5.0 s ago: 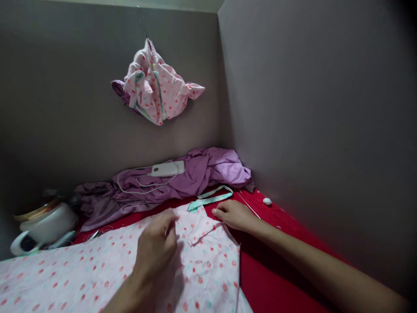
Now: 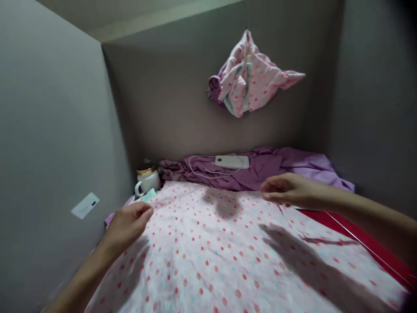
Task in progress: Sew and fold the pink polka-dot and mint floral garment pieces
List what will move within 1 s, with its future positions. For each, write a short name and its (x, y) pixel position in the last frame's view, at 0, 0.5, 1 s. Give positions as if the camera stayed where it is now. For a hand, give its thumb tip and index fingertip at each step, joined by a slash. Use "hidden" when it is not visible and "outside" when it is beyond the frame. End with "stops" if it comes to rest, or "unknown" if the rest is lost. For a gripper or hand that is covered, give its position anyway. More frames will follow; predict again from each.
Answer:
pink polka-dot and mint floral garment piece: (212, 252) (208, 234) hidden
left hand: (154, 209)/(153, 217) (173, 183)/(171, 182) unknown
right hand: (265, 198)/(266, 200) (207, 255)/(199, 226) (208, 250)/(199, 226)

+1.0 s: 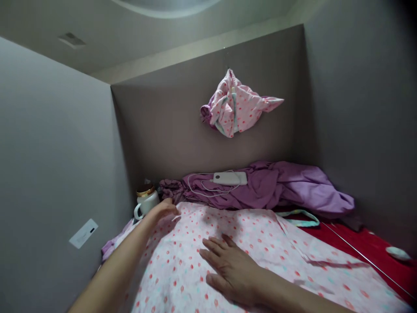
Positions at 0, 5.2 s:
right hand: (208, 280)/(198, 251) (241, 267)/(237, 267)

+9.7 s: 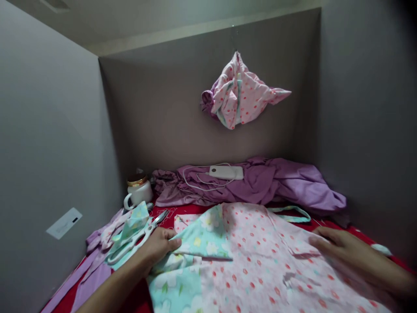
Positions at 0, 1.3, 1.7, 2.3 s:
pink polka-dot and mint floral garment piece: (244, 261) (226, 256) (220, 249) (236, 267)
left hand: (188, 240)/(178, 250) (159, 255)/(160, 258) unknown
right hand: (310, 233)/(318, 245) (271, 227)/(261, 223) (261, 226)/(251, 228) (305, 260)/(283, 234)

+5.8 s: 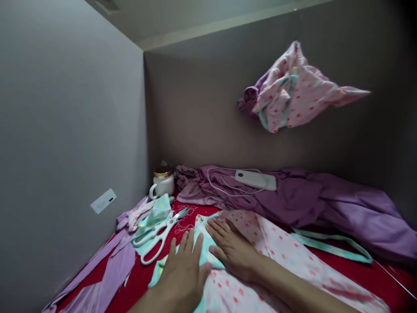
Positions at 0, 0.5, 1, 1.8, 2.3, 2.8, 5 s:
pink polka-dot and mint floral garment piece: (251, 274) (251, 274) (243, 269) (245, 275) (250, 274) (246, 273) (258, 254)
left hand: (208, 265)/(201, 237) (164, 224)/(163, 235) (192, 230)/(195, 233) (200, 228)/(202, 230) (193, 255)/(201, 264) (189, 241)/(198, 234) (208, 239)/(212, 234)
right hand: (208, 248)/(203, 226) (240, 216)/(236, 218) (309, 240)/(305, 241) (285, 235)/(288, 243) (328, 302)/(319, 311) (332, 289)/(309, 277) unknown

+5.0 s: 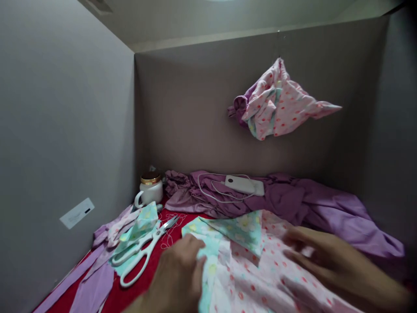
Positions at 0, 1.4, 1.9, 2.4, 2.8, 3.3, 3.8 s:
pink polka-dot and mint floral garment piece: (251, 265) (254, 256) (242, 259) (238, 256) (242, 253) (242, 249) (249, 257)
left hand: (199, 253)/(204, 247) (194, 232)/(207, 231) (190, 223)/(192, 222) (189, 212)/(187, 218) (190, 223)/(182, 233) (191, 231)/(183, 238) (194, 226)/(185, 237)

